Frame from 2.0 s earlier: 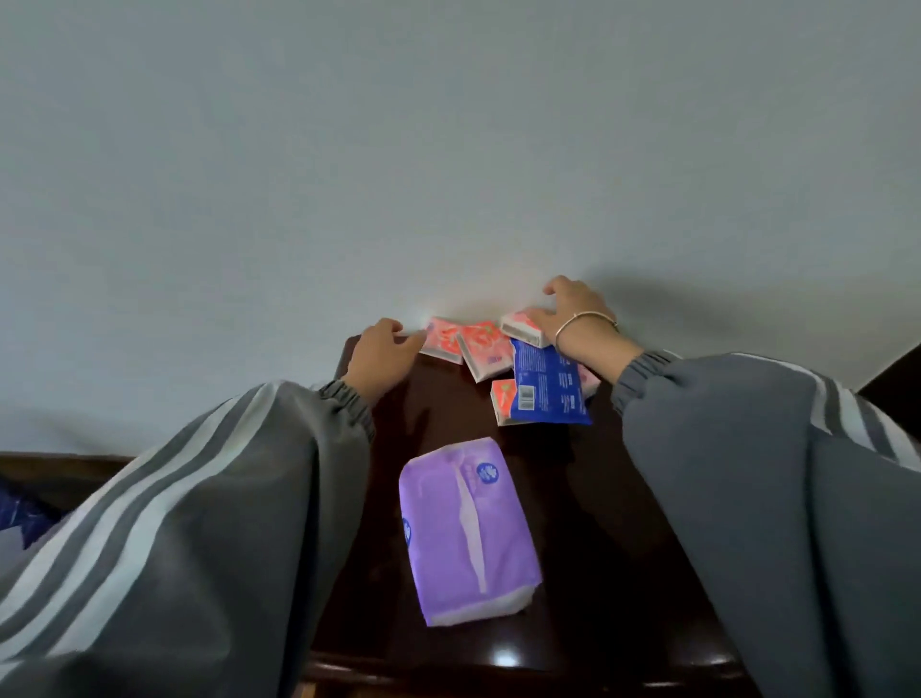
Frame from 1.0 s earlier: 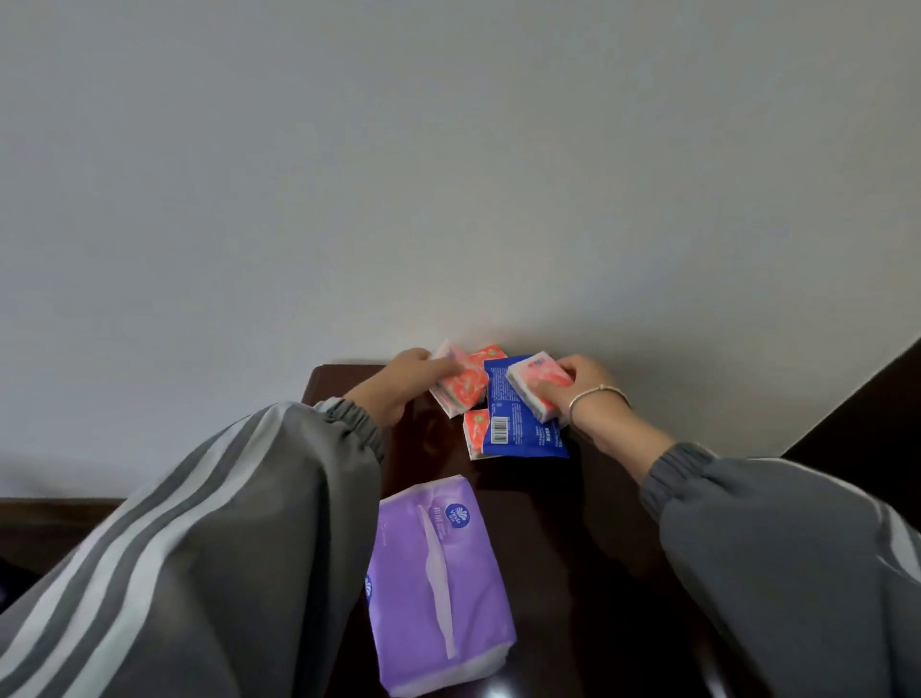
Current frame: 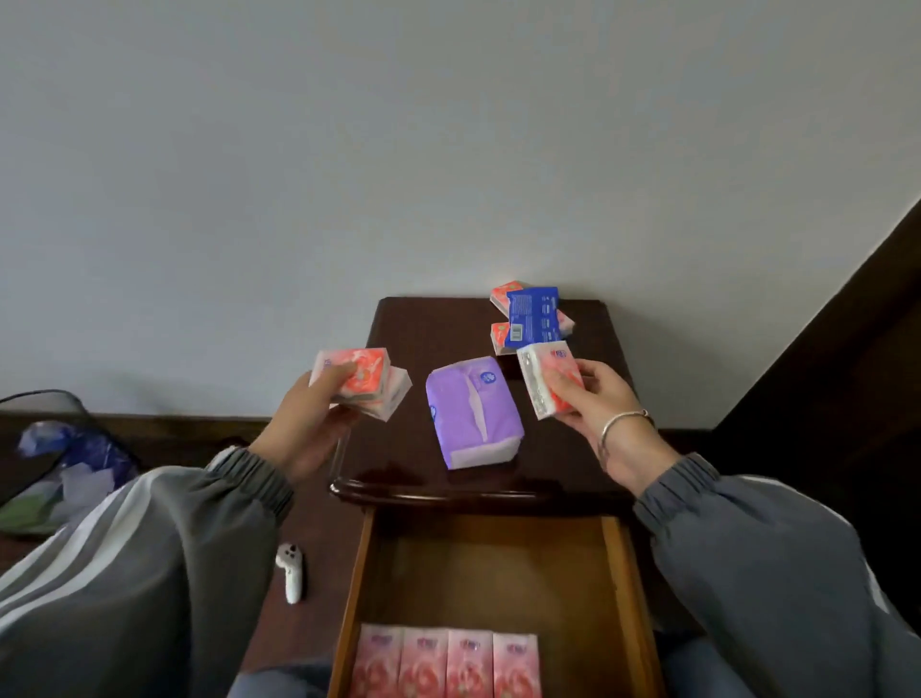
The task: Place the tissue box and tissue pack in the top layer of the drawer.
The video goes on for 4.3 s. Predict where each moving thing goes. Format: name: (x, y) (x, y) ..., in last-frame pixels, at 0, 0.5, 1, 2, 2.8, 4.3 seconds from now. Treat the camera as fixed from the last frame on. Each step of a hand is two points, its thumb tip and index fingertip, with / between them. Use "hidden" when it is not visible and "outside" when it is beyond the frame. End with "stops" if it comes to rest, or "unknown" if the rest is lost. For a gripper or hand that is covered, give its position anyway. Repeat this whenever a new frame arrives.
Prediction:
pink pocket tissue pack: (550, 377) (489, 664) (378, 662) (390, 685) hidden hidden
pink pocket tissue pack: (355, 374) (317, 595) (240, 626) (424, 652) (427, 661) hidden
pink pocket tissue pack: (386, 394) (354, 611) (286, 635) (526, 632) (483, 661) hidden
left hand: (352, 366)/(370, 362) (314, 588)/(330, 585) (242, 620)/(262, 609) (433, 614)/(433, 594) (424, 642)/(420, 611) (513, 316)/(488, 312)
right hand: (546, 371)/(557, 362) (480, 674)/(490, 650) (381, 655)/(401, 612) (532, 650)/(538, 628) (488, 630)/(473, 598) (573, 330)/(580, 314)

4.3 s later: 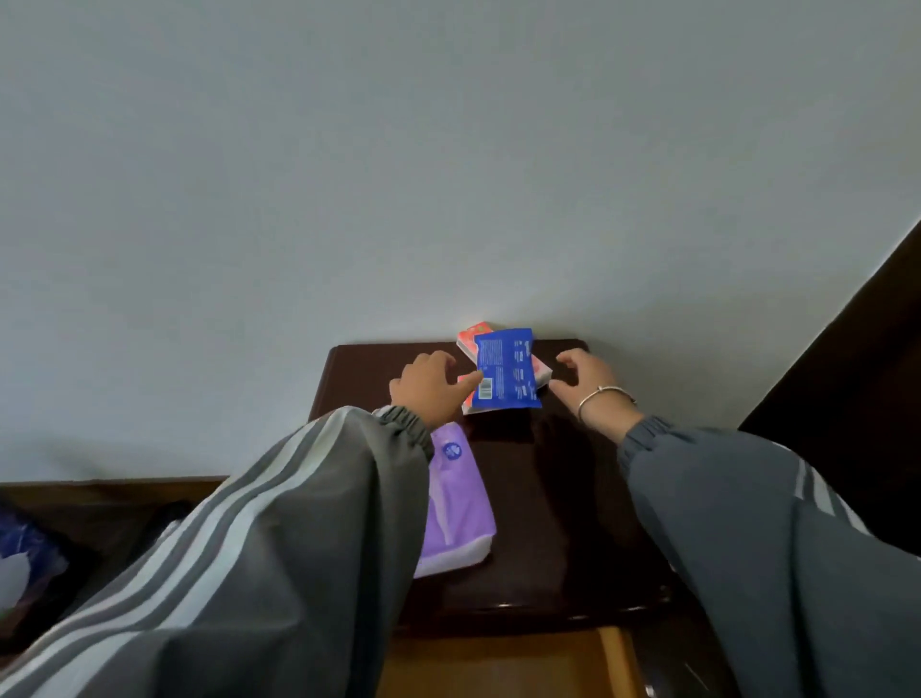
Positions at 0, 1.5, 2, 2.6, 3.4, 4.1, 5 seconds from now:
pink pocket tissue pack: (475, 338) (475, 338) (487, 356) (496, 361) outside outside outside
pair of pink pocket tissue packs: (471, 400) (470, 388) (467, 332) (485, 330) outside outside outside
blue wet wipes packet: (505, 370) (366, 401) (368, 399) (330, 400) outside outside outside
left hand: (479, 373)/(451, 365) (349, 384)/(342, 394) (356, 383)/(346, 391) (310, 390)/(301, 399) outside outside outside
right hand: (551, 383)/(558, 363) (480, 407)/(471, 378) (459, 349)/(474, 332) (467, 333)/(487, 328) outside outside outside

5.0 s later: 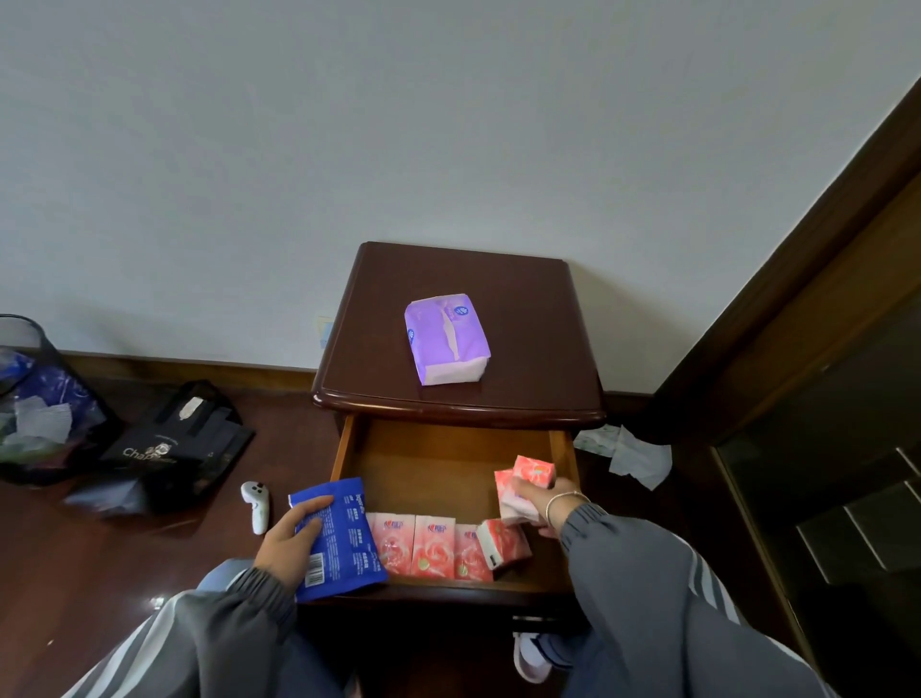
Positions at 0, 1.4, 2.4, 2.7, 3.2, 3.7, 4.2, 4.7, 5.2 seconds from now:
pink pocket tissue pack: (502, 543) (475, 547) stops
pair of pink pocket tissue packs: (525, 486) (518, 472) (513, 474) (512, 481) (535, 499) (525, 541) (518, 552) stops
blue wet wipes packet: (335, 538) (334, 538) (332, 536) (330, 537) (330, 535) (331, 535) (333, 540) (346, 514) (407, 464)
left hand: (319, 519)/(333, 503) (319, 519)/(332, 503) (318, 520)/(332, 503) (317, 519)/(329, 503) (319, 520)/(332, 504) (319, 521)/(333, 503) (318, 521)/(331, 504) (327, 496)/(312, 467) (405, 467)/(400, 431)
right hand: (508, 479)/(525, 490) (487, 552)/(472, 516) (506, 495)/(532, 447) (515, 454)/(527, 445) (532, 511)/(525, 478) (526, 533)/(512, 482) (500, 575)/(495, 514) (516, 490)/(525, 459) (569, 520)/(588, 477)

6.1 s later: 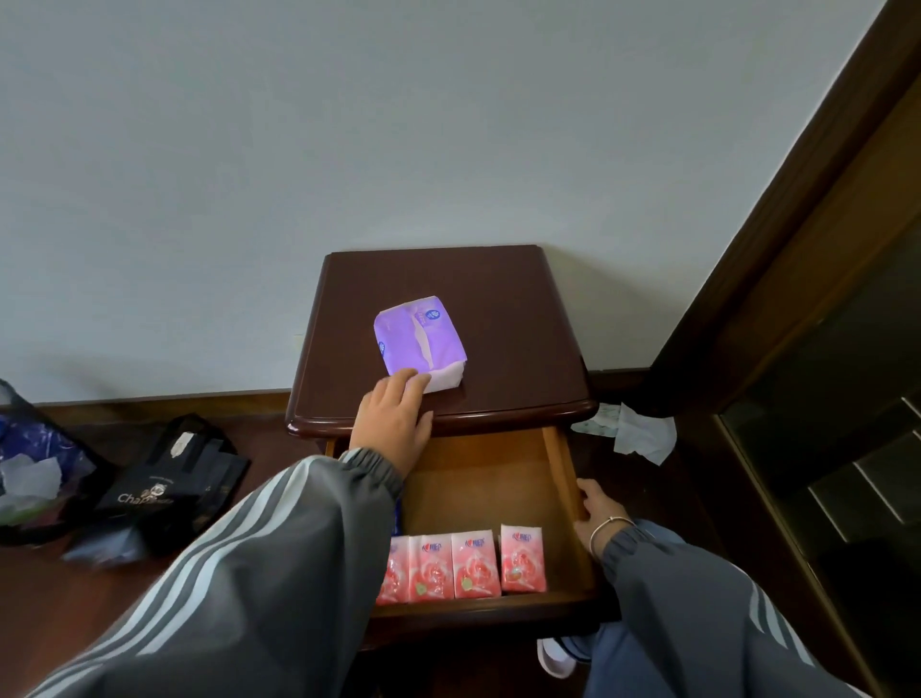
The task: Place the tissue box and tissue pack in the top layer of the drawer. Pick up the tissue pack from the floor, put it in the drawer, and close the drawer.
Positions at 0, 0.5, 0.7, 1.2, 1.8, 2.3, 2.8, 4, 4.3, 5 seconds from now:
large purple tissue pack: (420, 343) (414, 350) (420, 373) (425, 518) (431, 478) stops
white and green tissue pack: (597, 420) (597, 420) (597, 420) (597, 420) (597, 420) (597, 420) (597, 420) (597, 420) (597, 420) (578, 480)
left hand: (425, 414)/(422, 381) (404, 389)/(415, 375) (398, 412)/(406, 394) (406, 562)/(412, 554) (438, 513)/(442, 491) (537, 557)/(540, 538) (528, 550)/(542, 517) (590, 449)/(588, 439) (587, 447)/(593, 424) (566, 480)/(549, 469)
right hand: (574, 523)/(579, 478) (576, 520)/(577, 477) (575, 520)/(575, 477) (577, 522)/(579, 473) (577, 522)/(580, 473) (572, 521)/(577, 475) (571, 523)/(575, 477) (639, 480)/(639, 457) (632, 473)/(636, 448) (621, 490)/(621, 484)

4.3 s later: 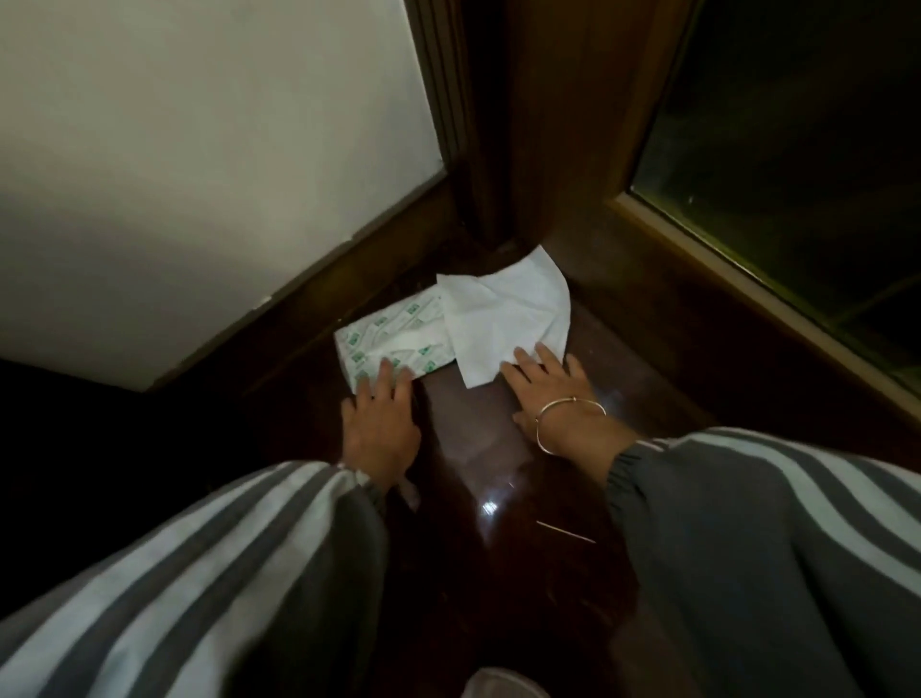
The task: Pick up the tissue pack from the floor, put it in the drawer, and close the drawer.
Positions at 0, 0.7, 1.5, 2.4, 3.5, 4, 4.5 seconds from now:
white and green tissue pack: (397, 340) (426, 499) hidden hidden hidden hidden hidden
left hand: (408, 419)/(399, 362) (403, 514)/(365, 507) unknown
right hand: (518, 411)/(503, 355) (507, 486)/(504, 461) unknown

